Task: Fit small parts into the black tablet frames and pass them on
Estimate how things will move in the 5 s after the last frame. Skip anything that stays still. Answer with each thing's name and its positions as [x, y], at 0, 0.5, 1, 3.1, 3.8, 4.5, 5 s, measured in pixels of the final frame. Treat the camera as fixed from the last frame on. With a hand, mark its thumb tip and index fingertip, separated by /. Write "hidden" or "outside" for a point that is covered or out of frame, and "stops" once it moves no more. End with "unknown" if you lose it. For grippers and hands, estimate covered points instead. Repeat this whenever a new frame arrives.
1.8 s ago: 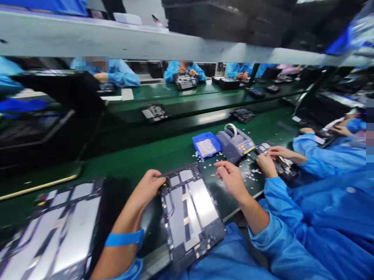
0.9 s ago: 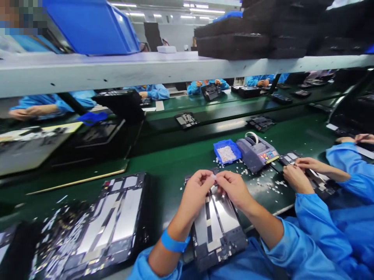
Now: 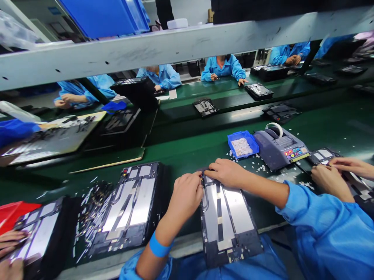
black tablet frame with silver panels: [227, 215] [227, 215] [227, 215] [171, 194] [121, 206] stops
left hand: [198, 187]/[203, 188] [201, 173]/[202, 178] [201, 171]/[203, 176] unknown
right hand: [213, 177]/[207, 175] [213, 175]/[208, 174] [213, 175]/[207, 175] [181, 175]/[181, 172] [219, 163]/[217, 163] [208, 174]/[202, 177] [204, 178]/[204, 179]

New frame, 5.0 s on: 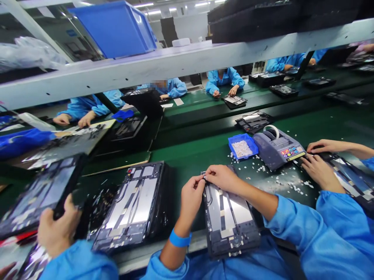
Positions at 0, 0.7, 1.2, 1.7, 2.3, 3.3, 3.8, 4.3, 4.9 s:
left hand: [204, 180]/[205, 179] [204, 182]/[207, 181] [205, 182]/[208, 182] [206, 183]/[209, 183] [203, 179]/[202, 181] [204, 179]/[204, 180] [195, 181]/[198, 180] [199, 182]/[203, 177] [196, 182]/[204, 175]
right hand: [207, 177]/[206, 179] [218, 171]/[216, 174] [210, 179]/[210, 181] [210, 177]/[210, 181] [213, 174]/[214, 177] [238, 153]/[236, 155] [206, 171]/[209, 176] [206, 173]/[209, 173] [212, 180]/[206, 180]

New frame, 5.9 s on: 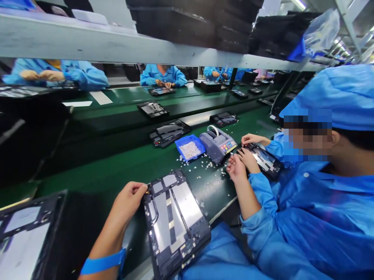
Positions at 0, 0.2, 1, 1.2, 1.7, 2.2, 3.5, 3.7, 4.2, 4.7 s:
black tablet frame with silver panels: [174, 218] [174, 218] [174, 218] [174, 218] [174, 218] [174, 218] [174, 218] [174, 218] [172, 223] outside
left hand: [147, 185]/[145, 188] [143, 188]/[140, 189] [133, 198]/[134, 201] [140, 199]/[140, 195] [148, 191]/[150, 194] [149, 189]/[151, 194] [151, 190]/[146, 187] [152, 193]/[147, 187] [143, 211]/[144, 198] unknown
right hand: [233, 153]/[232, 158] [231, 152]/[232, 157] [165, 185]/[158, 186] [160, 187]/[152, 188] [164, 187]/[158, 188] [164, 187]/[157, 188] [164, 187]/[156, 187] [163, 188]/[151, 188] [185, 184]/[191, 187] [46, 222]/[59, 220]

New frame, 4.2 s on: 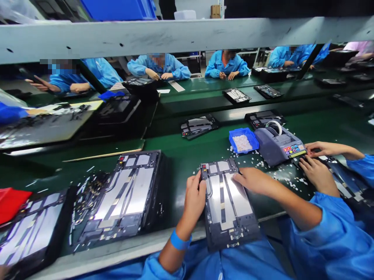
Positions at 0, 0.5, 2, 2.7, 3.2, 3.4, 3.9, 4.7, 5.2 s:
black tablet frame with silver panels: [228, 202] [124, 200] [120, 191] stops
black tablet frame with loose cable: hidden [225, 222] [197, 152] [224, 202] [229, 205] stops
right hand: [236, 172]/[240, 177] [159, 164]/[163, 165] [214, 171]/[214, 158] [243, 212]/[238, 192] [244, 179]/[241, 167] [228, 170]/[221, 164] [207, 170]/[202, 172] [209, 173]/[206, 175] [209, 175]/[208, 176]

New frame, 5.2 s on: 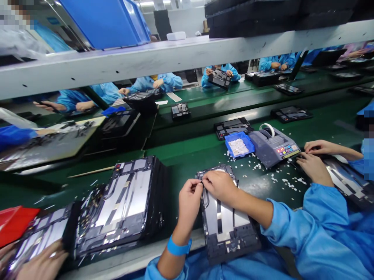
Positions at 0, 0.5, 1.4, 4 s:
right hand: [205, 181]/[205, 182] [236, 151]/[235, 153] [226, 158]/[224, 161] [237, 166]/[234, 166]

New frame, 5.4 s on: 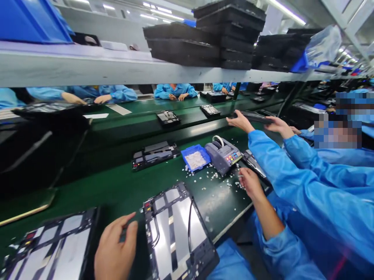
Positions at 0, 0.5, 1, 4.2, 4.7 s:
left hand: [129, 224]/[131, 218] [132, 239]/[137, 227] [160, 218]/[161, 208] unknown

